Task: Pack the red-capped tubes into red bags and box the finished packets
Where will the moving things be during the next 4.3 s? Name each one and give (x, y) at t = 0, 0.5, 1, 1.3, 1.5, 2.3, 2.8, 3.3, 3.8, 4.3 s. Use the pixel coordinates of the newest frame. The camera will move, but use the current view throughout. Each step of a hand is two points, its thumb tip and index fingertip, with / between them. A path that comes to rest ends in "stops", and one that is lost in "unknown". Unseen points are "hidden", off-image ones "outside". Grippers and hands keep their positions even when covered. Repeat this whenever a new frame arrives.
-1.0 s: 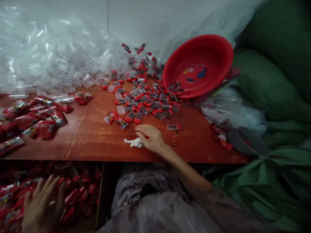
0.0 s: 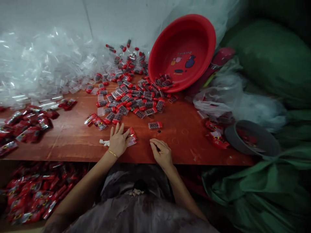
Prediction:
stack of flat red bags: (131, 137) (130, 139) (126, 138) stops
red printed bag: hidden hidden (129, 131) (133, 128) (135, 129) (134, 128) (134, 132) (132, 135) (135, 137) (140, 129)
red-capped tube: (155, 126) (155, 126) (155, 126) (155, 126) (155, 126) (155, 126) (157, 134) (155, 143) (149, 147) (148, 140)
left hand: (131, 137)/(130, 130) (127, 136)/(129, 130) (128, 139)/(127, 130) (129, 139)/(126, 127) (130, 134)/(128, 127) (137, 127)/(135, 127) (133, 125)/(134, 130) (132, 130)/(133, 133) (139, 137)/(137, 137) (139, 136)/(140, 138)
right hand: (153, 143)/(148, 141) (136, 137)/(136, 133) (133, 133)/(133, 136) (138, 129)/(136, 131) (139, 128)/(138, 134) (140, 127)/(139, 133) (152, 136)/(156, 130) (156, 146)/(154, 147) (151, 151)/(151, 153) (147, 146)/(145, 145)

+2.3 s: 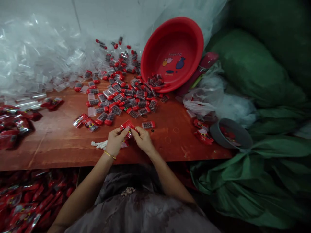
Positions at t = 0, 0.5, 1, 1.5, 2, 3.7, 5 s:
red printed bag: (128, 129) (127, 134) (124, 140) (129, 143) (134, 133) (125, 136) (115, 131)
red-capped tube: (149, 125) (150, 134) (149, 143) (143, 147) (142, 141) hidden (131, 135)
left hand: (131, 128)/(129, 128) (127, 126)/(128, 131) (126, 132)/(127, 135) (134, 139)/(132, 138) (134, 137)/(135, 139) (139, 138)/(138, 139) (125, 132)/(129, 139)
right hand: (134, 128)/(133, 134) (146, 136)/(149, 130) (150, 147)/(148, 147) (145, 152)/(146, 154) (142, 147)/(140, 146) unknown

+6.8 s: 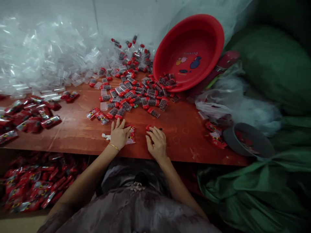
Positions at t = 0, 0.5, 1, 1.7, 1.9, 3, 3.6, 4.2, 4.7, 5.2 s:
red printed bag: hidden (136, 123) (132, 130) (134, 130) (136, 132) (135, 128) (130, 123) (118, 122) (68, 124) (68, 124)
red-capped tube: (152, 129) (155, 130) (152, 129) (150, 142) (147, 142) (146, 134) (138, 130) hidden hidden hidden
red-capped tube: (154, 113) (154, 113) (154, 113) (154, 113) (154, 113) (154, 113) (154, 113) (154, 113) (151, 122) (155, 126)
left hand: (130, 131)/(131, 127) (137, 130)/(134, 123) (135, 128)/(130, 134) (136, 127)/(133, 132) (139, 131)/(137, 133) (145, 131)/(146, 132) (136, 124)/(139, 128) (124, 125)/(125, 131) (108, 135)/(104, 129) (122, 136)/(124, 130)
right hand: (148, 137)/(146, 132) (140, 127)/(140, 135) (145, 133)/(145, 131) (155, 142)/(155, 142) (152, 141)/(152, 143) (146, 137)/(146, 136) (139, 136)/(138, 131) (121, 130)/(130, 128) (150, 126)/(151, 119) (125, 147)/(131, 135)

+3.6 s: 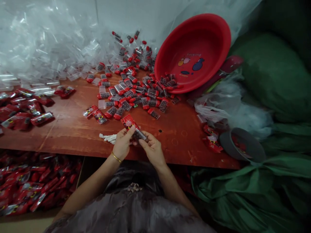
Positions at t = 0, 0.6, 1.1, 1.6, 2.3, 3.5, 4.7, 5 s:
stack of flat red bags: (133, 139) (133, 139) (133, 139) (129, 140) (136, 130) hidden (133, 126) (133, 126)
red printed bag: (131, 125) (117, 123) (62, 123) stops
red printed bag: hidden hidden hidden hidden (136, 127) (139, 128) (132, 130) (140, 136)
red-capped tube: (154, 113) (154, 113) (151, 123) (155, 128) (155, 128) (155, 128) (157, 133) (156, 148)
left hand: (138, 127)/(139, 130) (124, 126)/(124, 132) (106, 135)/(102, 129) (121, 138)/(123, 131) (134, 129)/(134, 126) (139, 127)/(137, 124) (134, 126)/(131, 130) (142, 133)/(139, 136)
right hand: (139, 139)/(139, 133) (120, 131)/(129, 129) (149, 127)/(151, 120) (123, 149)/(130, 136) (139, 137)/(138, 134) (144, 128)/(141, 133) (155, 135)/(156, 135) (151, 149)/(152, 148)

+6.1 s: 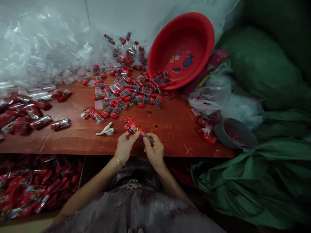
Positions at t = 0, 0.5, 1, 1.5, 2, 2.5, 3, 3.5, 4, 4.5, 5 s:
stack of flat red bags: (128, 123) (128, 123) (128, 123) (128, 123) (128, 123) (128, 123) (128, 123) (128, 123) (132, 123) (135, 123) (136, 122)
red printed bag: (134, 127) (133, 126) (127, 123) (124, 123) (127, 120) (115, 123) (91, 126) (74, 130) stops
red-capped tube: (146, 137) (142, 135) (136, 131) (132, 131) (131, 128) hidden hidden hidden hidden hidden hidden
bunch of red-capped tubes: (116, 107) (116, 107) (116, 107) (116, 107) (116, 107) (116, 107) (118, 101) (148, 103) (153, 107) stops
left hand: (142, 132)/(139, 133) (143, 132)/(143, 133) (135, 126)/(139, 128) (131, 122)/(134, 124) (128, 124)/(133, 131) (120, 126)/(122, 137) (97, 127)/(102, 126) (76, 133)/(83, 128) (134, 129)/(134, 122) (132, 125)/(134, 121) (135, 128)/(133, 119)
right hand: (144, 138)/(144, 137) (144, 133)/(141, 136) (140, 137)/(140, 138) (135, 135)/(135, 137) (133, 132)/(134, 135) (123, 128)/(130, 133) (108, 115)/(108, 107) (142, 117)/(139, 110) (144, 129)/(143, 125) (135, 129)/(137, 123) (137, 125)/(135, 122)

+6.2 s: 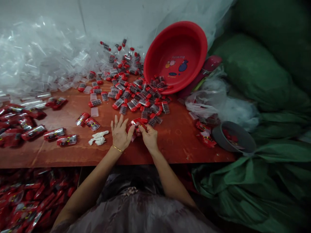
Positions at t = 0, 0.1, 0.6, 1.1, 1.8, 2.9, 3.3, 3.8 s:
red printed bag: (137, 124) (137, 126) (133, 125) (136, 130) (137, 131) (136, 131) (132, 128) (131, 128)
red-capped tube: (152, 122) (152, 122) (151, 123) (150, 124) (159, 143) (150, 142) (145, 140) (141, 140)
left hand: (133, 126)/(129, 119) (136, 129)/(133, 126) (135, 123)/(134, 126) (138, 127)/(135, 132) (138, 130)/(136, 134) (144, 141)/(141, 139) (141, 135)/(142, 141) (140, 135)/(141, 135)
right hand: (140, 125)/(138, 128) (140, 126)/(139, 133) (149, 125)/(144, 124) (150, 128)/(150, 119) (156, 146)/(154, 143) (146, 144)/(144, 146) (142, 141)/(140, 144) (140, 142)/(137, 144)

